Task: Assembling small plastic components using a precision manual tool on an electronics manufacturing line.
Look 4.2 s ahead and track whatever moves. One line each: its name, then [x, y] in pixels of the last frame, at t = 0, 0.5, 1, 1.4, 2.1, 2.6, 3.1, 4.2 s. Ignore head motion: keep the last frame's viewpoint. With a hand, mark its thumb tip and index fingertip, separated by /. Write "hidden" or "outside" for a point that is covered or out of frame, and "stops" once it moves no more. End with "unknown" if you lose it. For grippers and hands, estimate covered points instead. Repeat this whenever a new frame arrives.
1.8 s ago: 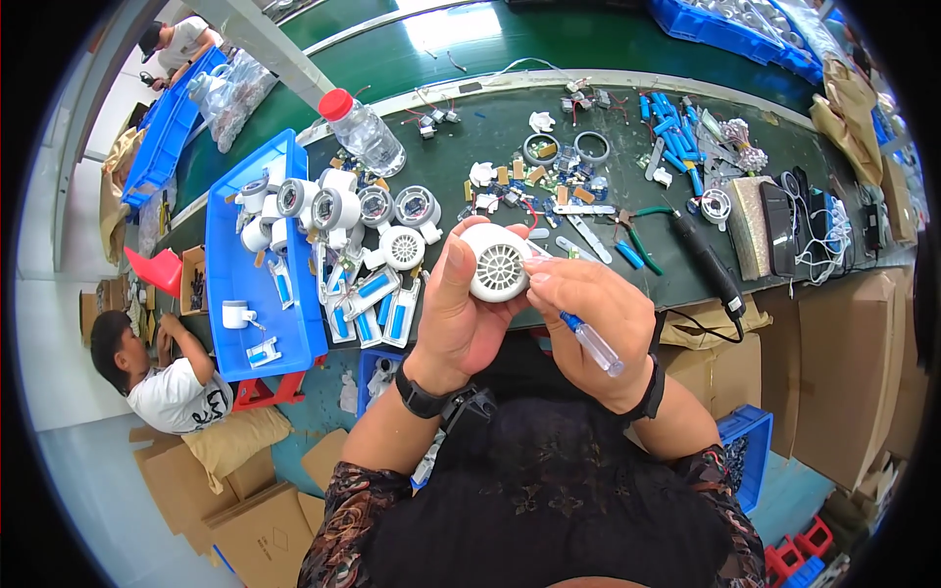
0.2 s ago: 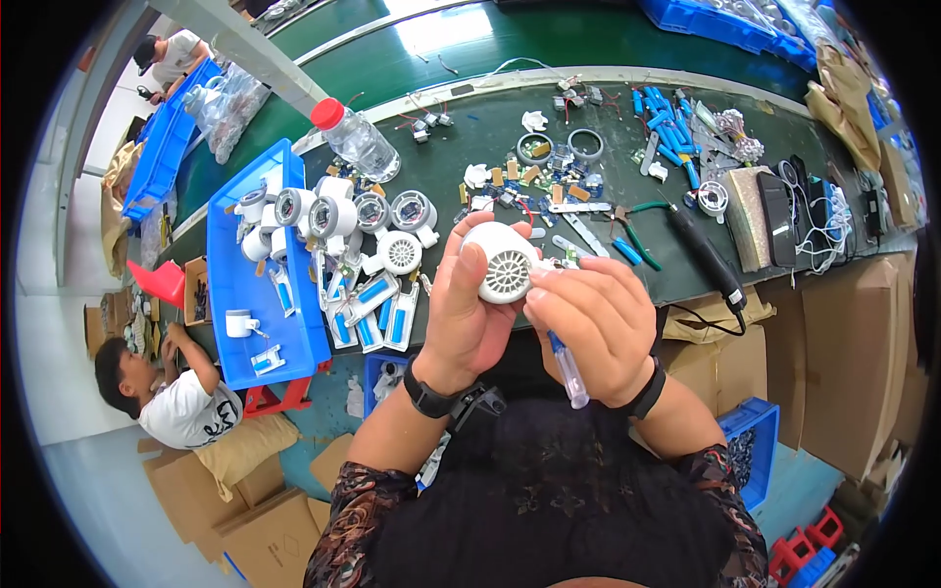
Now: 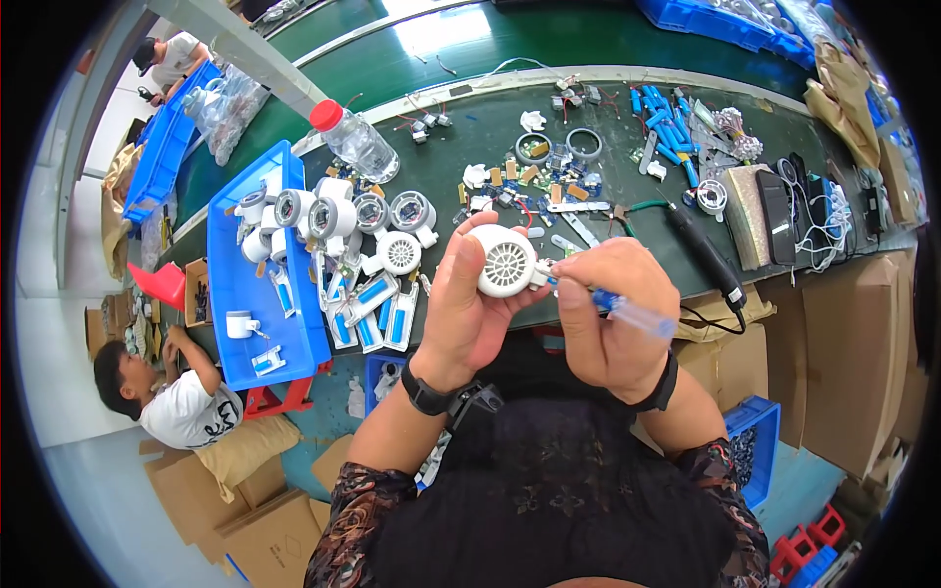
small screwdriver with clear and blue handle: [617, 306] [655, 254] [559, 263] [510, 294] [507, 349] [498, 355] [500, 354] [493, 348]
white mini fan head with wired battery holder: [500, 262] [471, 263] [432, 270] [413, 276] [402, 286] [397, 293] stops
left hand: [457, 237]/[491, 215] [392, 243]/[479, 216] [360, 261]/[443, 215] [341, 280]/[416, 213] [341, 314]/[389, 240] [339, 309]/[387, 246] stops
right hand: [563, 279]/[564, 269] [623, 267]/[601, 248] [530, 308]/[518, 269] [489, 333]/[486, 301] [494, 329]/[498, 314] [485, 339]/[487, 322] stops

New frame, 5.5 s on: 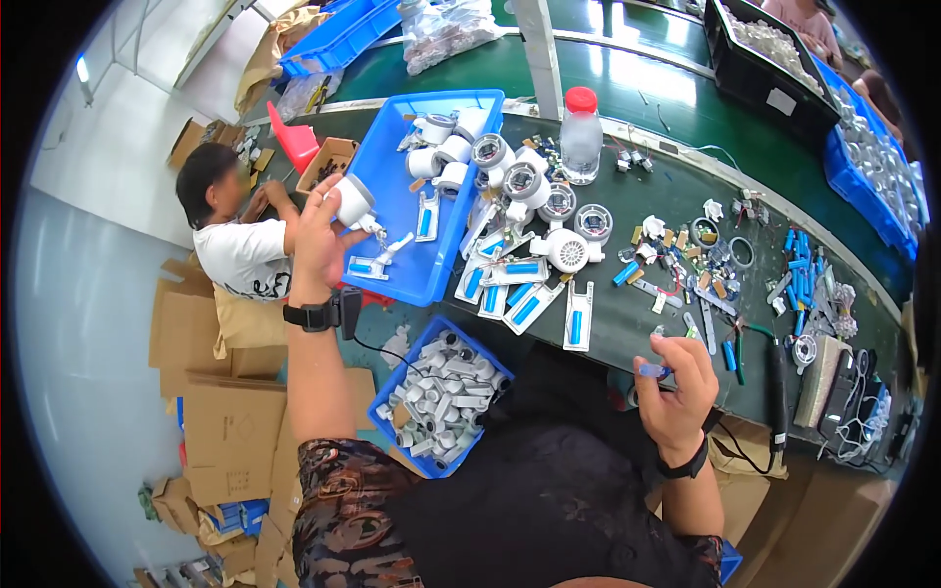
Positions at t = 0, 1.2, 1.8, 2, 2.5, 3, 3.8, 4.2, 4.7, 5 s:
small screwdriver with clear and blue handle: [657, 372] [640, 378] [624, 375] [626, 373] [680, 382] [679, 348] [667, 363] [693, 343] [667, 339] [666, 338]
white mini fan head with wired battery holder: [348, 200] hidden [392, 217] stops
white mini fan head with wired battery holder: [423, 162] [450, 151] [356, 147] [411, 151] [654, 253] [672, 282] [653, 302] [655, 297] [654, 298] [659, 304]
left hand: [328, 188]/[339, 174] [440, 199]/[454, 164] [360, 171]/[340, 130] [383, 174]/[388, 118] [602, 244]/[636, 215] [631, 276]/[655, 238] [612, 294]/[638, 255] [612, 275]/[645, 257] [620, 293]/[641, 250] [635, 308]/[645, 255]
right hand: [641, 362]/[655, 341] [636, 379]/[643, 362] [624, 378]/[629, 362] [625, 373]/[631, 352] [652, 367]/[680, 346] [660, 343]/[688, 318] [648, 351]/[668, 342] [652, 357]/[671, 343] [643, 351]/[653, 338] [632, 354]/[645, 346]

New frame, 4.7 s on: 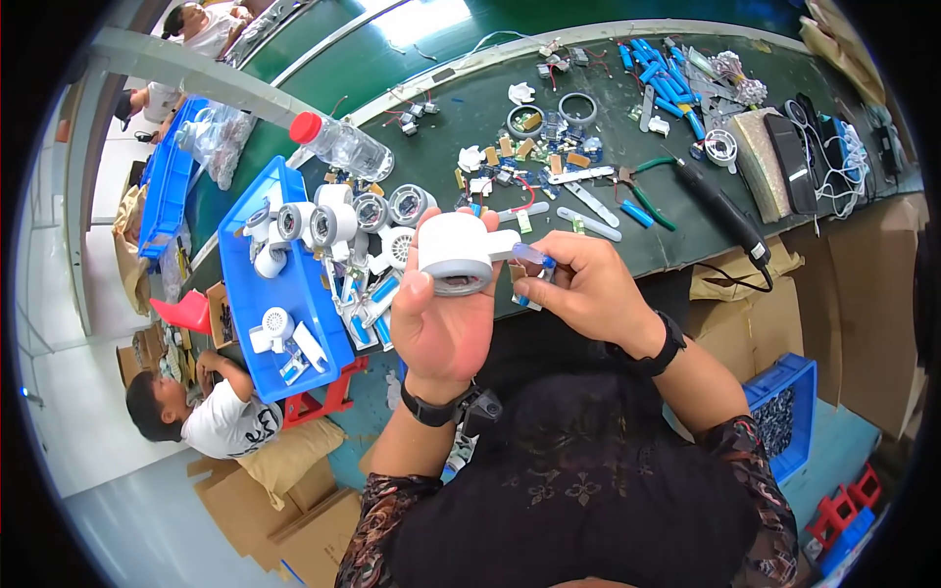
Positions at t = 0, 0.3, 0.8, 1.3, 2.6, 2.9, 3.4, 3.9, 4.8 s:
small screwdriver with clear and blue handle: [538, 259] [539, 257] [528, 273] [528, 263] [632, 309] [608, 333] [587, 306] [565, 337] [629, 397]
white mini fan head with wired battery holder: [454, 254] [468, 254] [460, 254] [464, 251] [434, 296] [445, 298] [455, 300] [463, 299] [452, 295]
left hand: [419, 277]/[435, 207] [446, 277]/[443, 208] [438, 282]/[439, 216] [439, 274]/[443, 209] [377, 288]/[419, 253] [391, 281]/[430, 257] [403, 280]/[443, 258] [407, 284]/[451, 260] [406, 275]/[441, 261]
right hand: [521, 288]/[522, 269] [514, 298]/[523, 280] [527, 282]/[523, 259] [527, 281]/[525, 256] [579, 324]/[555, 318] [539, 341]/[529, 324] [520, 325]/[524, 305] [503, 333]/[510, 320] [532, 363]/[539, 355]

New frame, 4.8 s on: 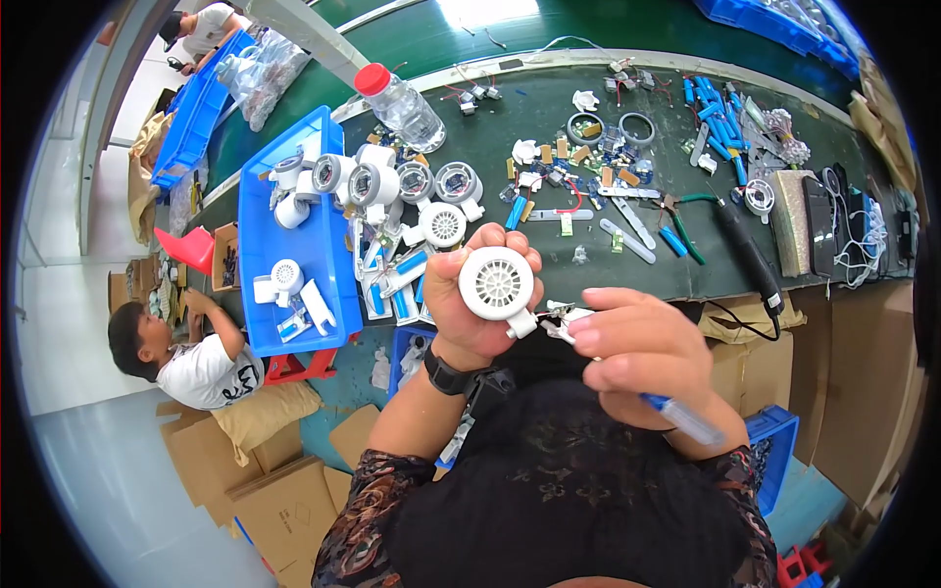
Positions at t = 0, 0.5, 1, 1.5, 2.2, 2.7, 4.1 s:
small screwdriver with clear and blue handle: [669, 410] [613, 334] [609, 355] [627, 369] [624, 321] [627, 297] [638, 300]
left hand: [452, 252]/[492, 245] [444, 259]/[488, 242] [445, 265]/[492, 248] [449, 261]/[491, 248] [446, 268]/[492, 250] [456, 267]/[499, 254] [453, 269]/[503, 218]
right hand: [577, 364]/[596, 357] [548, 315]/[562, 306] [548, 321]/[563, 318] [560, 328]/[577, 327] [559, 304]/[573, 296] [565, 291]/[579, 284] [567, 301]/[581, 288]

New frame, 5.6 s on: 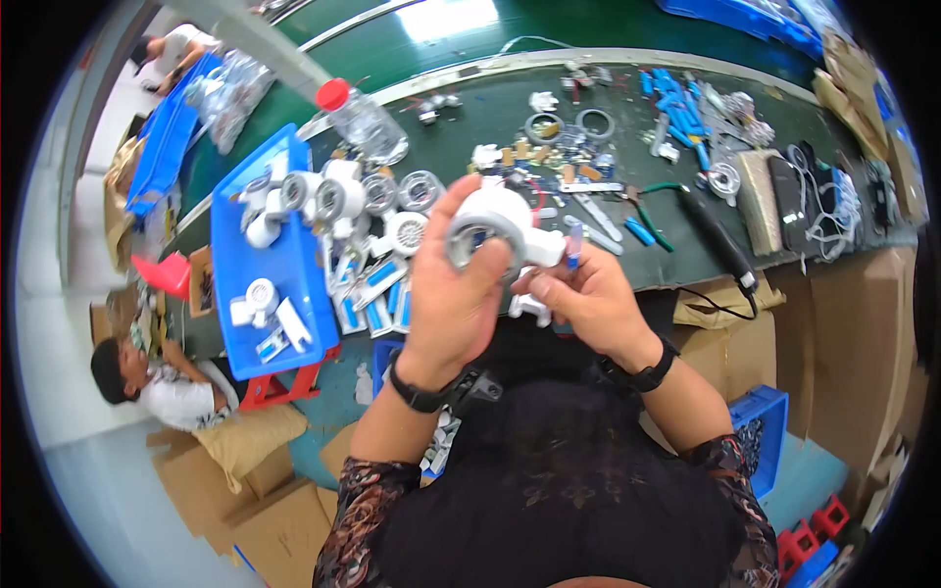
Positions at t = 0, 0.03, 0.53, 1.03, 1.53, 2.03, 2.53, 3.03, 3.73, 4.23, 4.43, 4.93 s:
small screwdriver with clear and blue handle: [573, 250] [571, 256] [579, 254] [587, 252] [597, 250] [564, 284] [637, 327] [598, 330] [573, 333] [570, 339] [576, 350] [596, 341]
white mini fan head with wired battery holder: [488, 232] [482, 229] [477, 218] [471, 206] [464, 191] [461, 226] [456, 258] [467, 268] [476, 271] [474, 270] [475, 269] [483, 271]
left hand: [490, 245]/[474, 184] [496, 253]/[468, 181] [419, 332]/[437, 205] [490, 293]/[529, 205] [443, 247]/[429, 139] [415, 239]/[447, 173] [404, 261]/[454, 201] [410, 252]/[464, 222] [426, 248]/[475, 227] [433, 241]/[472, 230] [430, 240]/[470, 229] [436, 243]/[478, 228]
right hand: [528, 284]/[519, 261] [531, 287]/[518, 264] [477, 559]/[416, 524] [544, 577]/[479, 566] [545, 269]/[518, 258] [524, 290]/[511, 274] [608, 340]/[564, 301] [537, 322]/[536, 302] [523, 322]/[534, 305] [521, 322]/[527, 313] [523, 325]/[522, 309] [535, 319]/[551, 314]

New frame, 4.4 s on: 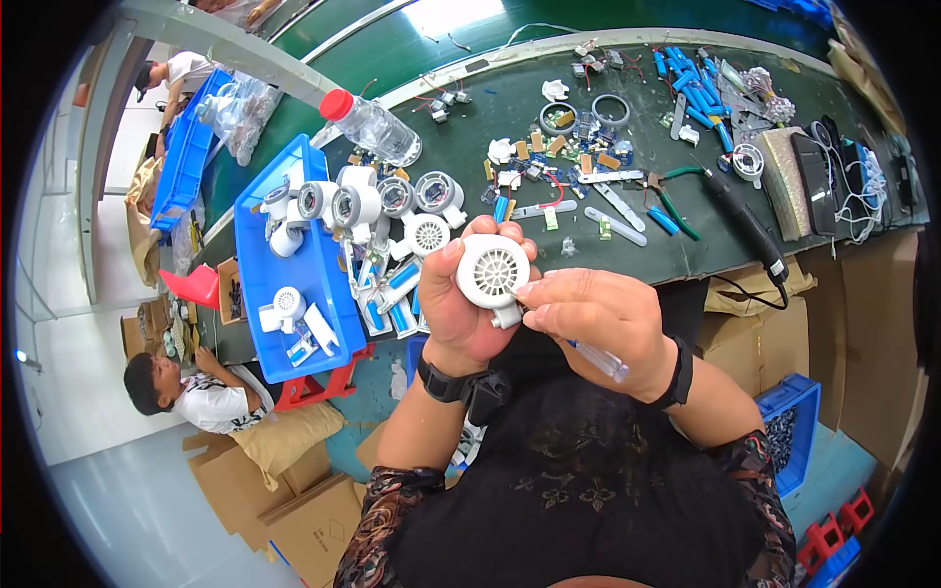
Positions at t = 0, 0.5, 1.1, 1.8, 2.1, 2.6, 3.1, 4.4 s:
small screwdriver with clear and blue handle: [594, 354] [612, 346] [612, 302] [659, 357] [612, 312] [591, 322] [672, 304] [556, 393]
right hand: [541, 327]/[538, 313] [551, 323]/[564, 320] [544, 288]/[577, 281] [567, 318]/[600, 318] [540, 299]/[571, 291] [525, 303]/[544, 297] [600, 298]/[634, 278] [518, 327]/[517, 337]

